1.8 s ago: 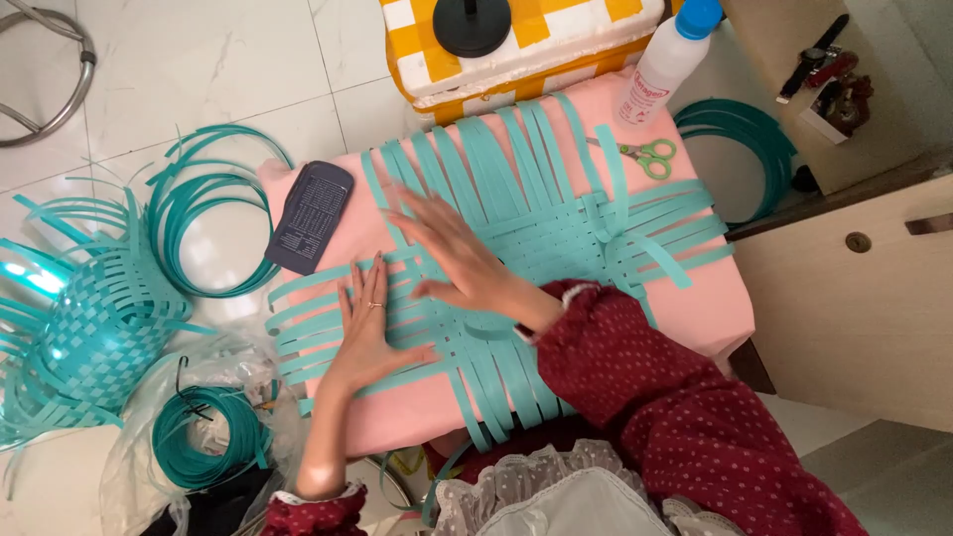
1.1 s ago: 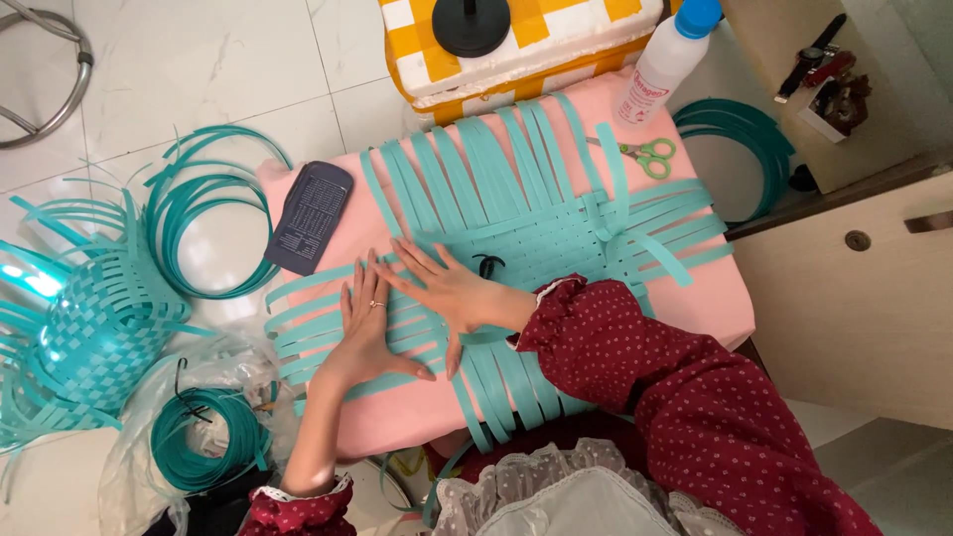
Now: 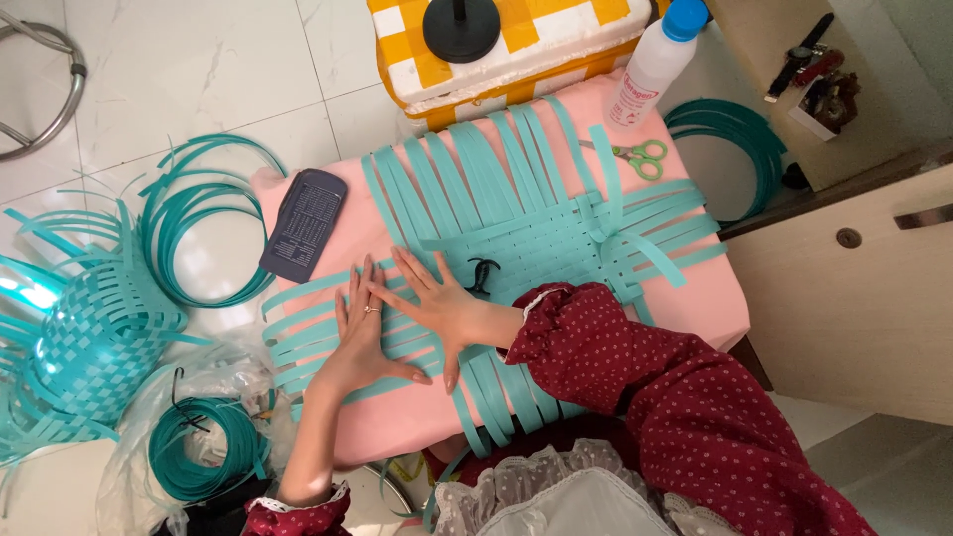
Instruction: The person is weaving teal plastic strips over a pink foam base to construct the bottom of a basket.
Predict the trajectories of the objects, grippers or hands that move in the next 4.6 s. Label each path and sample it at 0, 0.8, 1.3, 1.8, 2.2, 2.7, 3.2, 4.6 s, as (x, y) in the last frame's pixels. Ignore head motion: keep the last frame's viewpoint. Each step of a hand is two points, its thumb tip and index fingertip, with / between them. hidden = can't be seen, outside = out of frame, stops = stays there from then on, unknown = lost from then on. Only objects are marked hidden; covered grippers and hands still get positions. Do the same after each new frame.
right hand: (449, 397)/(370, 283) (451, 394)/(372, 281) (448, 394)/(369, 286) (449, 392)/(375, 283) (448, 395)/(373, 282) (448, 395)/(374, 281) (446, 396)/(375, 279) (411, 371)/(369, 283)

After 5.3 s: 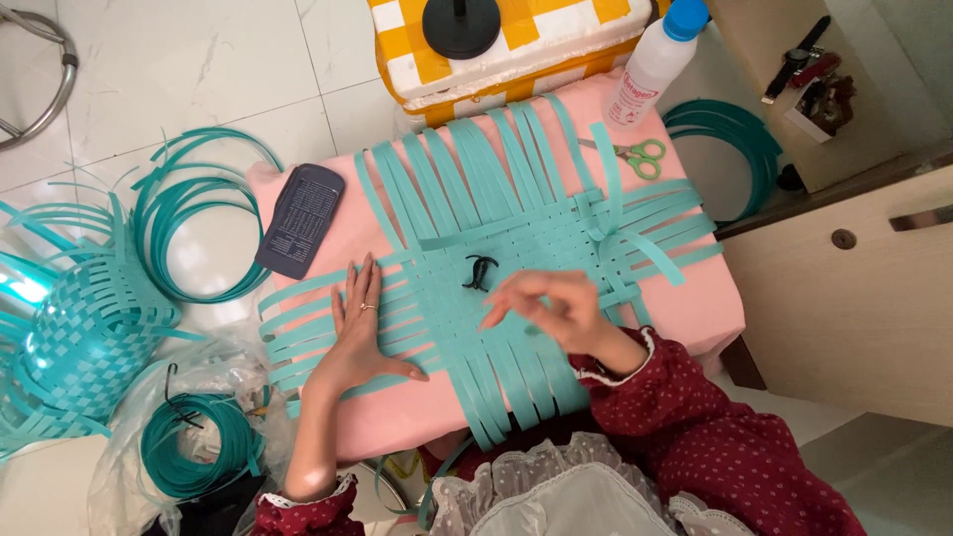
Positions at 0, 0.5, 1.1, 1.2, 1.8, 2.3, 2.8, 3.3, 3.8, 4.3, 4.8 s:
right hand: (508, 301)/(489, 305) (540, 283)/(525, 287) (526, 296)/(517, 295) (526, 296)/(517, 295) (525, 296)/(517, 298) (516, 278)/(510, 267) (391, 2)/outside (385, 2)/outside outside outside (391, 10)/outside

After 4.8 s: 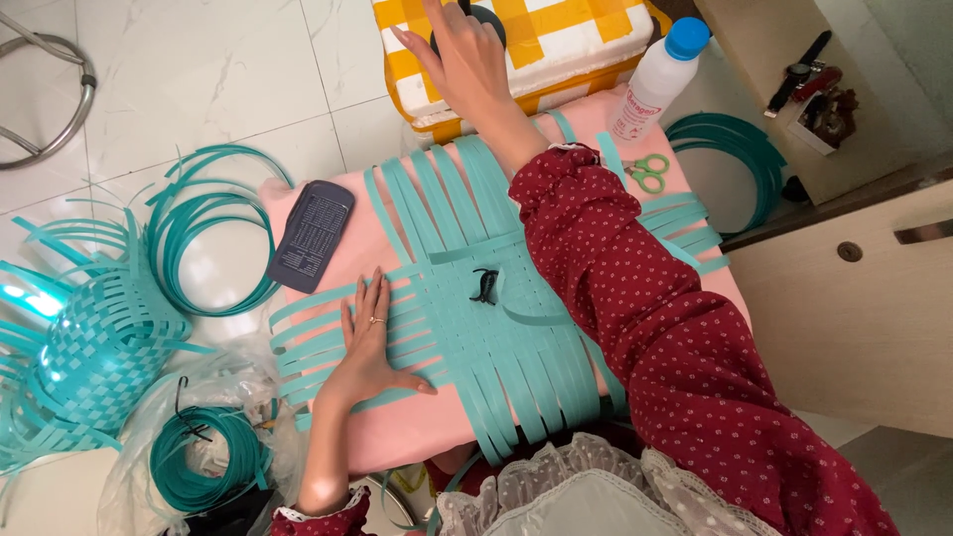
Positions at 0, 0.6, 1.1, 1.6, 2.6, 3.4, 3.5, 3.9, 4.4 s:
teal plastic strip of the woven base: (305, 398) (305, 398) (305, 398) (305, 398) (305, 398) (305, 398) (305, 398) (366, 401) (358, 403)
left hand: (437, 392)/(386, 276) (439, 391)/(385, 276) (392, 321)/(391, 280) (439, 389)/(390, 275) (406, 339)/(375, 287) (342, 403)/(282, 415) (339, 404)/(280, 413) (340, 411)/(309, 424) (324, 408)/(300, 423)
right hand: (400, 35)/outside (380, 75)/(413, 3) (359, 412)/(306, 378) (558, 479)/(530, 446) (567, 351)/(561, 350) (521, 360)/(516, 357) (517, 359)/(512, 354) (519, 355)/(514, 352) (523, 362)/(516, 355)

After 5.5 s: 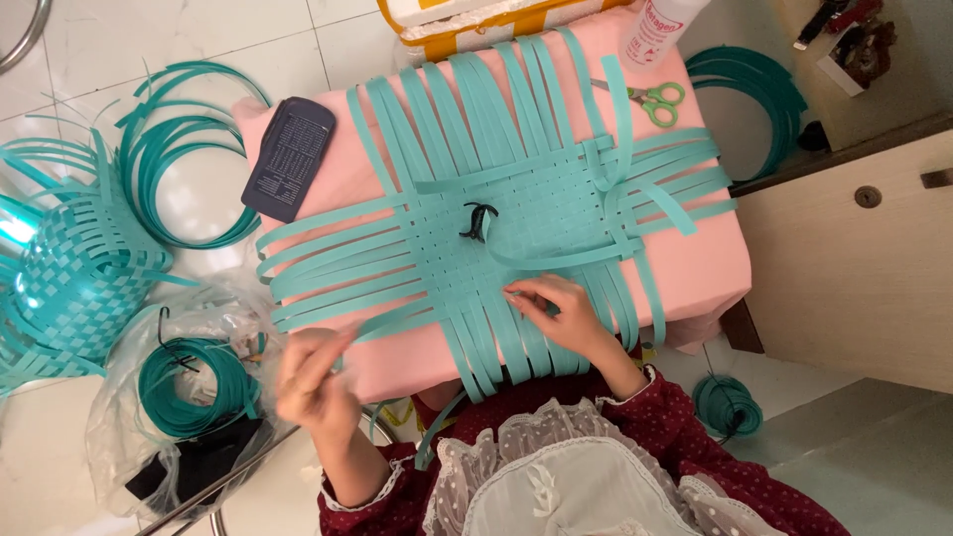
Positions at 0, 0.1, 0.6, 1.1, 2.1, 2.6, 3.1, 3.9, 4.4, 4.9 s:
teal plastic strip of the woven base: (365, 326) (375, 331) (393, 316) (393, 313) (393, 302) (390, 301) (389, 301) (388, 302) (387, 302) (355, 308)
left hand: (354, 374)/(353, 334) (395, 332)/(385, 317) (407, 311)/(410, 303) (404, 310)/(405, 306) (405, 303)/(406, 295) (400, 302)/(401, 297) (399, 302)/(400, 297) (398, 301)/(400, 296) (399, 299)/(401, 296) (342, 310)/(338, 305)

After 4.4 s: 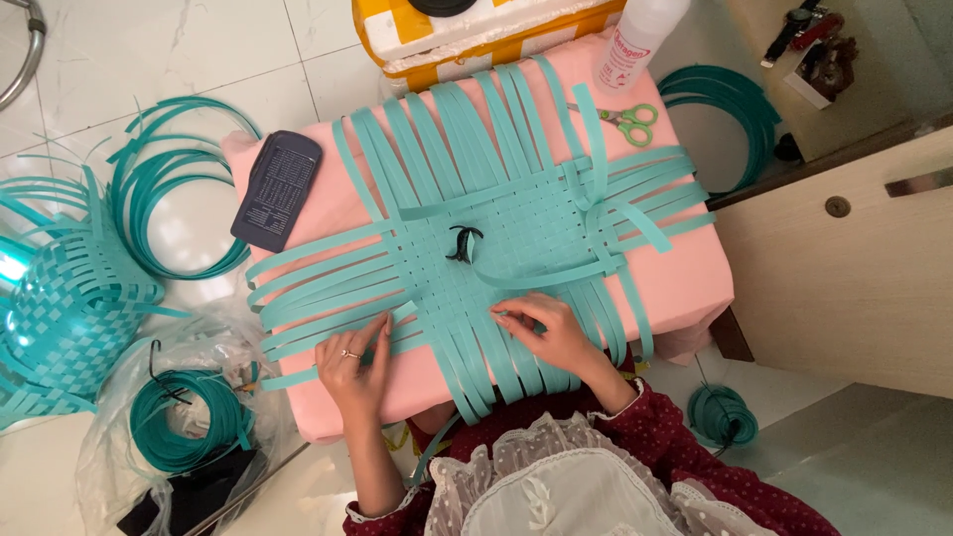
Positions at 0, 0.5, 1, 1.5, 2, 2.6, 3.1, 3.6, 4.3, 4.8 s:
teal plastic strip of the woven base: (375, 326) (343, 334) (304, 370) (357, 345) stops
left hand: (386, 322)/(388, 319) (330, 336)/(326, 332) (265, 380)/(210, 435) (270, 370)/(202, 433) (270, 362)/(204, 419) (274, 360)/(209, 411) (274, 359)/(210, 411) (277, 358)/(213, 408) (288, 361)/(221, 408) (322, 320)/(270, 330)
right hand: (496, 316)/(492, 310) (496, 314)/(493, 308) (504, 315)/(496, 306) (502, 316)/(496, 306) (504, 315)/(496, 306) (504, 315)/(496, 306) (504, 315)/(496, 306) (505, 315)/(498, 305) (554, 333)/(551, 331) (655, 302)/(654, 281)

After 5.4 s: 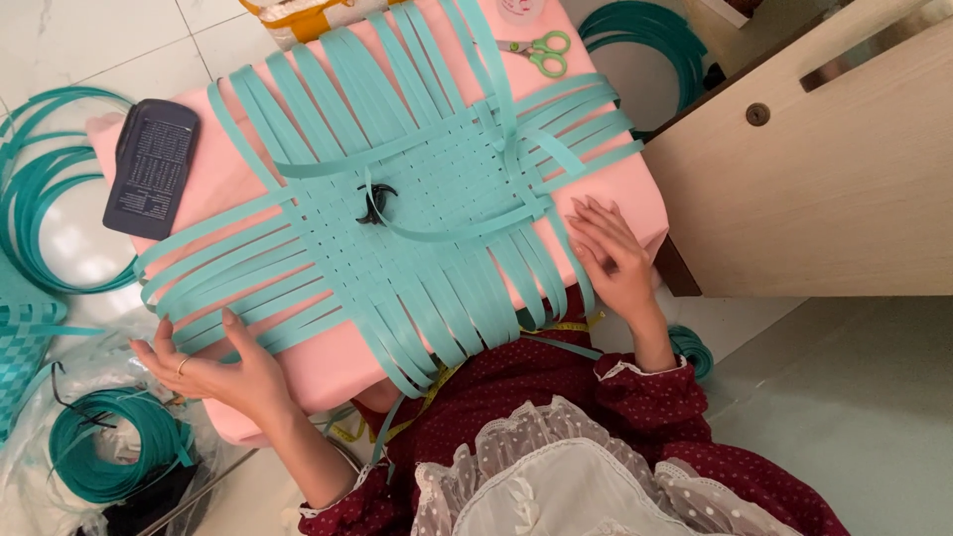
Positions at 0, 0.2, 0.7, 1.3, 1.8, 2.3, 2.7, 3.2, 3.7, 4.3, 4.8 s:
left hand: (221, 312)/(169, 321) (224, 311)/(169, 320) (227, 316)/(176, 321) (222, 319)/(168, 324) (222, 319)/(171, 321) (222, 318)/(170, 321) (213, 322)/(164, 328) (226, 317)/(165, 326) (275, 315)/(187, 329) (295, 337)/(213, 345) (288, 334)/(235, 333)
right hand: (574, 243)/(569, 221) (574, 244)/(566, 221) (564, 253)/(565, 221) (563, 253)/(564, 221) (563, 252)/(564, 220) (563, 252)/(564, 220) (556, 253)/(557, 222) stops

